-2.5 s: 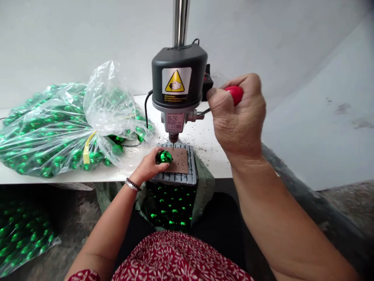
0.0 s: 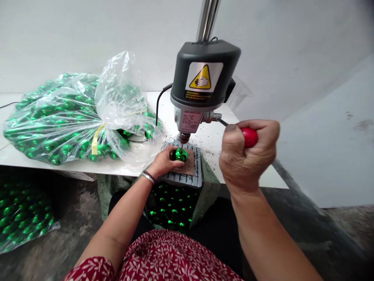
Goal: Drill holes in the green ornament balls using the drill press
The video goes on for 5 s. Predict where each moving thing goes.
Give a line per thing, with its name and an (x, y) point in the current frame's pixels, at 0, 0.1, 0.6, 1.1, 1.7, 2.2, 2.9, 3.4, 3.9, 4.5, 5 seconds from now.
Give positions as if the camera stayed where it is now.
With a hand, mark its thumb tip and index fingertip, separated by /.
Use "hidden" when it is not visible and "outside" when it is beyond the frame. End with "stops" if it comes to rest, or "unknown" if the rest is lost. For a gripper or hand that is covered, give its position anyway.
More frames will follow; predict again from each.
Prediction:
drill press lever with red knob: (248, 137) (245, 141) (251, 133) (266, 85) (266, 85) (266, 84) (267, 83) (268, 83) (267, 83) (267, 85) (264, 95)
shiny green ornament ball: (181, 155) (181, 156) (180, 156) (161, 187) hidden hidden hidden hidden hidden hidden hidden
shiny green ornament ball: hidden hidden hidden hidden (141, 144) (164, 156) (173, 155) (177, 152) (178, 154) stops
left hand: (182, 164)/(178, 151) (182, 164)/(178, 151) (183, 164)/(178, 151) (152, 151)/(155, 146) (144, 151)/(142, 140) (170, 158)/(164, 148) (176, 160)/(174, 149) (180, 160)/(179, 146) (180, 162)/(181, 147) (182, 163)/(181, 148) (183, 164)/(183, 151)
right hand: (232, 126)/(236, 132) (230, 128)/(234, 133) (233, 120)/(235, 125) (239, 74)/(244, 87) (242, 75)/(250, 87) (243, 76)/(253, 89) (243, 74)/(255, 86) (245, 74)/(254, 87) (241, 75)/(257, 86) (242, 76)/(254, 88) (240, 87)/(251, 98)

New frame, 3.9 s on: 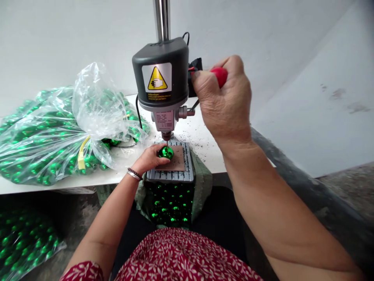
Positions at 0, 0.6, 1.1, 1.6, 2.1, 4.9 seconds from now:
drill press lever with red knob: (219, 76) (218, 78) (219, 88) (222, 106) (221, 113) (222, 89)
left hand: (169, 161)/(169, 146) (171, 162)/(169, 147) (173, 163)/(171, 149) (173, 163)/(172, 149) (172, 162)/(172, 150) (127, 133)/(126, 127)
right hand: (196, 72)/(211, 81) (196, 74)/(210, 82) (197, 83)/(209, 92) (200, 100)/(208, 107) (199, 103)/(208, 114) (199, 84)/(206, 92)

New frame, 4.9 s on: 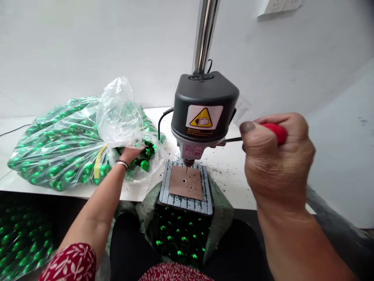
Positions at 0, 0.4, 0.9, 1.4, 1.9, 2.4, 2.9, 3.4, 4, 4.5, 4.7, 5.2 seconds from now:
drill press lever with red knob: (275, 133) (274, 137) (272, 136) (272, 135) (272, 110) (273, 110) (274, 147) (266, 166) (257, 178) (268, 155) (273, 124) (273, 127)
shiny green ornament ball: hidden (152, 169) (171, 180) (176, 175) (179, 175) (184, 177) (186, 177) (186, 178) (185, 178) (185, 178) (181, 185) hidden
left hand: (142, 147)/(142, 140) (158, 176)/(149, 158) (169, 175)/(170, 177) (180, 179)/(176, 167) (182, 177)/(178, 166) (188, 184)/(185, 169) (189, 185)/(186, 169) (188, 186)/(186, 169) (190, 186)/(186, 171) (189, 186)/(186, 172) (185, 195)/(182, 177) (149, 167)/(145, 162)
right hand: (245, 124)/(249, 130) (243, 127)/(248, 132) (241, 125)/(252, 133) (245, 125)/(253, 133) (242, 99)/(266, 119) (240, 99)/(266, 118) (246, 137)/(256, 146) (241, 155)/(247, 159) (237, 164)/(239, 168) (245, 146)/(248, 151) (248, 113)/(253, 123) (242, 115)/(251, 126)

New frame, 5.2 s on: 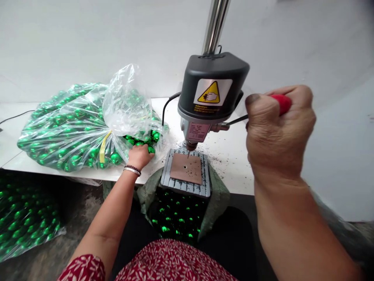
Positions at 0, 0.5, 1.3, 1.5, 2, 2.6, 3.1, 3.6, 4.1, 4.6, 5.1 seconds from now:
drill press lever with red knob: (280, 104) (280, 103) (279, 102) (281, 103) (277, 113) (277, 113) (277, 114) (276, 116) (273, 129) (269, 139) (257, 153)
shiny green ornament ball: (150, 150) (156, 157) (182, 162) (186, 164) stops
left hand: (152, 153)/(148, 148) (154, 157)/(154, 146) (186, 167)/(183, 153) (189, 172)/(188, 156) (190, 171)/(187, 155) (188, 171)/(186, 157) (190, 170)/(186, 157) stops
right hand: (251, 92)/(259, 105) (255, 90)/(254, 103) (256, 94)/(269, 106) (257, 93)/(267, 106) (251, 105)/(262, 114) (253, 106)/(263, 116) (249, 106)/(264, 115) (245, 110)/(261, 115) (248, 122)/(258, 129) (248, 129)/(255, 136) (239, 143)/(244, 148)

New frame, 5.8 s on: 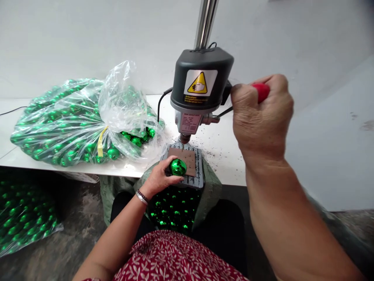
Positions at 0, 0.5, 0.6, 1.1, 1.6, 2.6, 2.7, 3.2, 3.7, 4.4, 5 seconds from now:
shiny green ornament ball: (178, 168) (176, 180) (174, 177) (166, 177) (172, 186) hidden hidden hidden hidden hidden hidden
shiny green ornament ball: hidden hidden hidden hidden hidden (147, 141) (147, 141) (170, 164) (174, 155) (177, 154) (174, 152)
left hand: (181, 178)/(178, 159) (180, 194)/(179, 168) (178, 192)/(176, 165) (162, 177)/(168, 174) (177, 202)/(174, 172) (150, 145)/(147, 138) (147, 144)/(150, 138) (176, 172)/(170, 156) (177, 160)/(173, 148) (181, 157)/(178, 150) (177, 152)/(174, 147)
right hand: (238, 86)/(246, 96) (237, 87)/(245, 97) (237, 86)/(245, 97) (237, 89)/(243, 97) (241, 85)/(238, 95) (236, 82)/(242, 97) (237, 82)/(243, 96) (236, 85)/(247, 96) (240, 83)/(250, 95) (236, 82)/(253, 96) (238, 82)/(255, 94)

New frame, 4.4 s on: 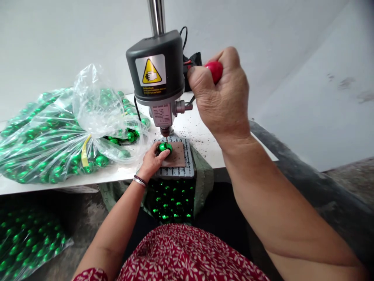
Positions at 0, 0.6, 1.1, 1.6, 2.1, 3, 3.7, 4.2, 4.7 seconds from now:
drill press lever with red knob: (214, 72) (212, 71) (212, 71) (213, 72) (217, 87) (210, 126) (215, 75) stops
shiny green ornament ball: (165, 149) (161, 148) (162, 149) (169, 151) (170, 151) (170, 151) (167, 156) hidden hidden
left hand: (168, 151)/(165, 144) (164, 147)/(161, 143) (167, 152)/(162, 143) (173, 157)/(168, 143) (174, 157)/(169, 144) (175, 158)/(170, 145) (172, 165)/(169, 148) (126, 152)/(127, 150) (122, 156)/(123, 160)
right hand: (191, 66)/(209, 77) (193, 65)/(210, 75) (190, 68)/(210, 75) (192, 66)/(208, 77) (197, 86)/(207, 93) (196, 119)/(202, 122) (198, 71)/(205, 78) (196, 73)/(204, 79) (195, 76)/(203, 80)

